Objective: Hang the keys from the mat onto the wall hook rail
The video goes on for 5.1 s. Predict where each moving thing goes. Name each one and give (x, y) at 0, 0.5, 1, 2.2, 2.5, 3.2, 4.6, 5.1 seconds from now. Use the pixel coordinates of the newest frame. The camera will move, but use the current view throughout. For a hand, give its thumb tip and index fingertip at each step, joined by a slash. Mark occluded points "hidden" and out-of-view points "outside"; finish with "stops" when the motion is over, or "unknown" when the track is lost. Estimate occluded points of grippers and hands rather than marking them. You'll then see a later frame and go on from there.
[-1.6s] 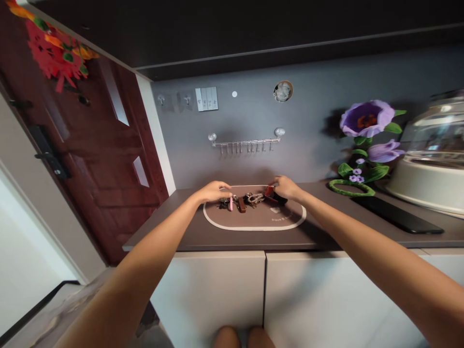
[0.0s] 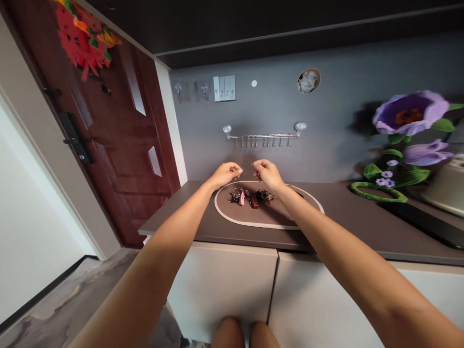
small bunch of silver keys: hidden hidden hidden (236, 182) (236, 179) (235, 175) (236, 152) (235, 152)
left hand: (243, 171)/(242, 173) (233, 189)/(238, 190) (232, 195)/(237, 194) (233, 173)/(232, 176) (232, 169)/(230, 173) (230, 167)/(230, 173) (233, 180)/(230, 186) (233, 181)/(230, 186)
right hand: (253, 163)/(253, 166) (243, 182)/(240, 181) (243, 184)/(240, 185) (243, 183)/(239, 183) (243, 180)/(239, 177) (239, 180)/(238, 180) (241, 146)/(239, 147) (239, 145)/(237, 146)

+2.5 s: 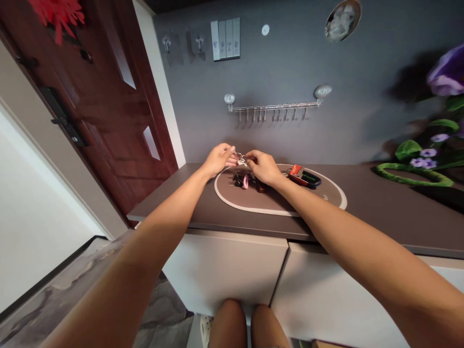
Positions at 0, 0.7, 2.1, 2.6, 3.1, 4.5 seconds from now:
small bunch of silver keys: (240, 159) (239, 154) (242, 127) (240, 128) stops
left hand: (236, 147)/(234, 152) (234, 144)/(233, 152) (236, 160)/(233, 168) (237, 161)/(234, 168) (235, 162)/(232, 168) (236, 170)/(238, 172)
right hand: (249, 161)/(244, 157) (244, 160)/(243, 161) (247, 119)/(244, 120) (244, 118)/(242, 120) (243, 124)/(242, 126) (249, 164)/(244, 161)

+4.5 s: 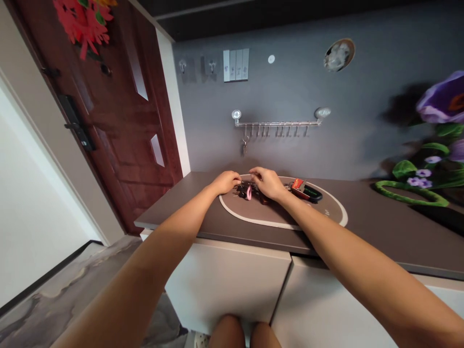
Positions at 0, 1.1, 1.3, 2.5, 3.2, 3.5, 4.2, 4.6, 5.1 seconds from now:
long silver key on ring: hidden (242, 177) (244, 177) (246, 174) (255, 157) (255, 142) stops
left hand: (240, 182)/(242, 183) (241, 172)/(240, 174) (242, 170)/(241, 170) (246, 167)/(246, 167) (239, 171)/(242, 175) (239, 174)/(242, 179) (238, 175)/(240, 180) (237, 175)/(239, 179) (240, 173)/(242, 174)
right hand: (253, 176)/(248, 173) (250, 177)/(246, 176) (250, 176)/(245, 176) (250, 169)/(248, 171) (258, 151)/(257, 154) (259, 136)/(256, 138) unknown

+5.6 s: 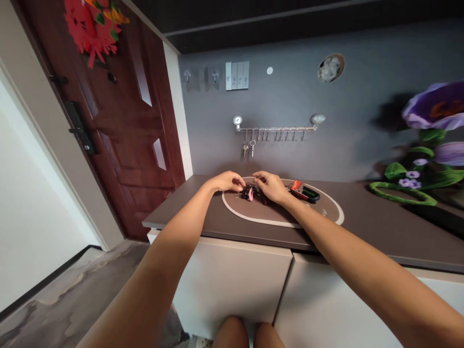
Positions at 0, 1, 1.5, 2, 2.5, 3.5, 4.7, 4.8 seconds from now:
black-headed key: (244, 193) (243, 193) (242, 188) (243, 178) (246, 178) (254, 175) (258, 145) (258, 145)
left hand: (242, 191)/(245, 187) (243, 194)/(244, 193) (246, 183)/(244, 183) (245, 171)/(243, 173) (246, 172)/(245, 173) (247, 176)/(245, 179) (244, 178)/(243, 183) (244, 179)/(244, 183)
right hand: (255, 179)/(252, 175) (256, 181)/(252, 178) (256, 180)/(251, 178) (251, 179)/(249, 177) (249, 178)/(250, 180) (260, 170)/(258, 172) (263, 140)/(260, 141) (263, 141)/(261, 143)

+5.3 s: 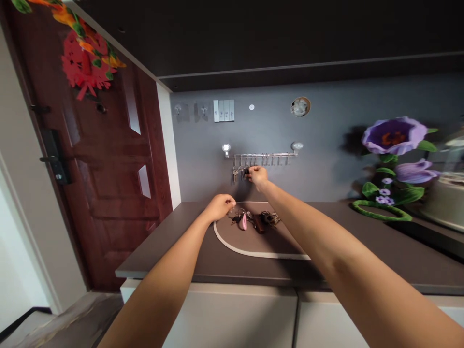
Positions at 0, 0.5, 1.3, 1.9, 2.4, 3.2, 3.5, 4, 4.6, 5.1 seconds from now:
black-headed key: hidden (237, 218) (236, 218) (235, 216) (237, 208) (238, 205) (240, 203) (243, 203) (252, 193) (254, 171)
left hand: (235, 203)/(236, 208) (235, 208)/(236, 206) (236, 223)/(236, 217) (234, 212)/(233, 218) (232, 199)/(234, 203) (233, 195)/(234, 197) (233, 196)/(234, 197) (241, 202)/(241, 205) (238, 203)/(238, 208) (239, 205)/(238, 210)
right hand: (249, 169)/(248, 170) (249, 179)/(248, 175) (248, 207)/(242, 204) (247, 207)/(241, 204) (244, 205)/(240, 198) (242, 203)/(243, 203) (245, 200)/(244, 202) (248, 197)/(247, 199) (255, 187)/(255, 190) (257, 168)/(256, 167)

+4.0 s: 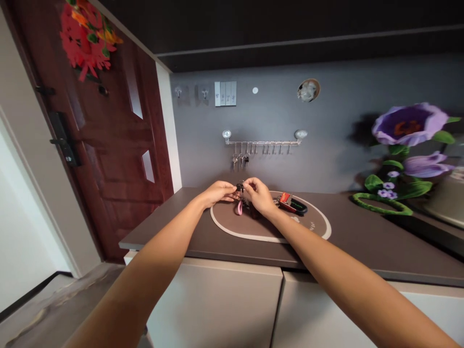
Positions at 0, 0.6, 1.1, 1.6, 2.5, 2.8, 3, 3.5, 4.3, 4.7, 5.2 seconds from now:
black-headed key: (240, 189) (250, 180) (254, 158) stops
left hand: (238, 188)/(238, 191) (235, 189)/(235, 194) (236, 191)/(236, 196) (237, 191)/(236, 197) (235, 191)/(236, 195) (236, 192)/(238, 194) (239, 194)/(242, 195) (241, 196)/(242, 200) (237, 185)/(238, 188) (237, 182)/(236, 185) (236, 179)/(236, 183)
right hand: (245, 184)/(245, 185) (253, 174)/(253, 177) (257, 155)/(256, 154) (255, 154)/(254, 154) (257, 160)/(256, 158) (257, 166)/(256, 163) (255, 174)/(253, 171) (257, 190)/(254, 188) (253, 191)/(249, 189) (253, 190)/(248, 189) (249, 191)/(245, 190)

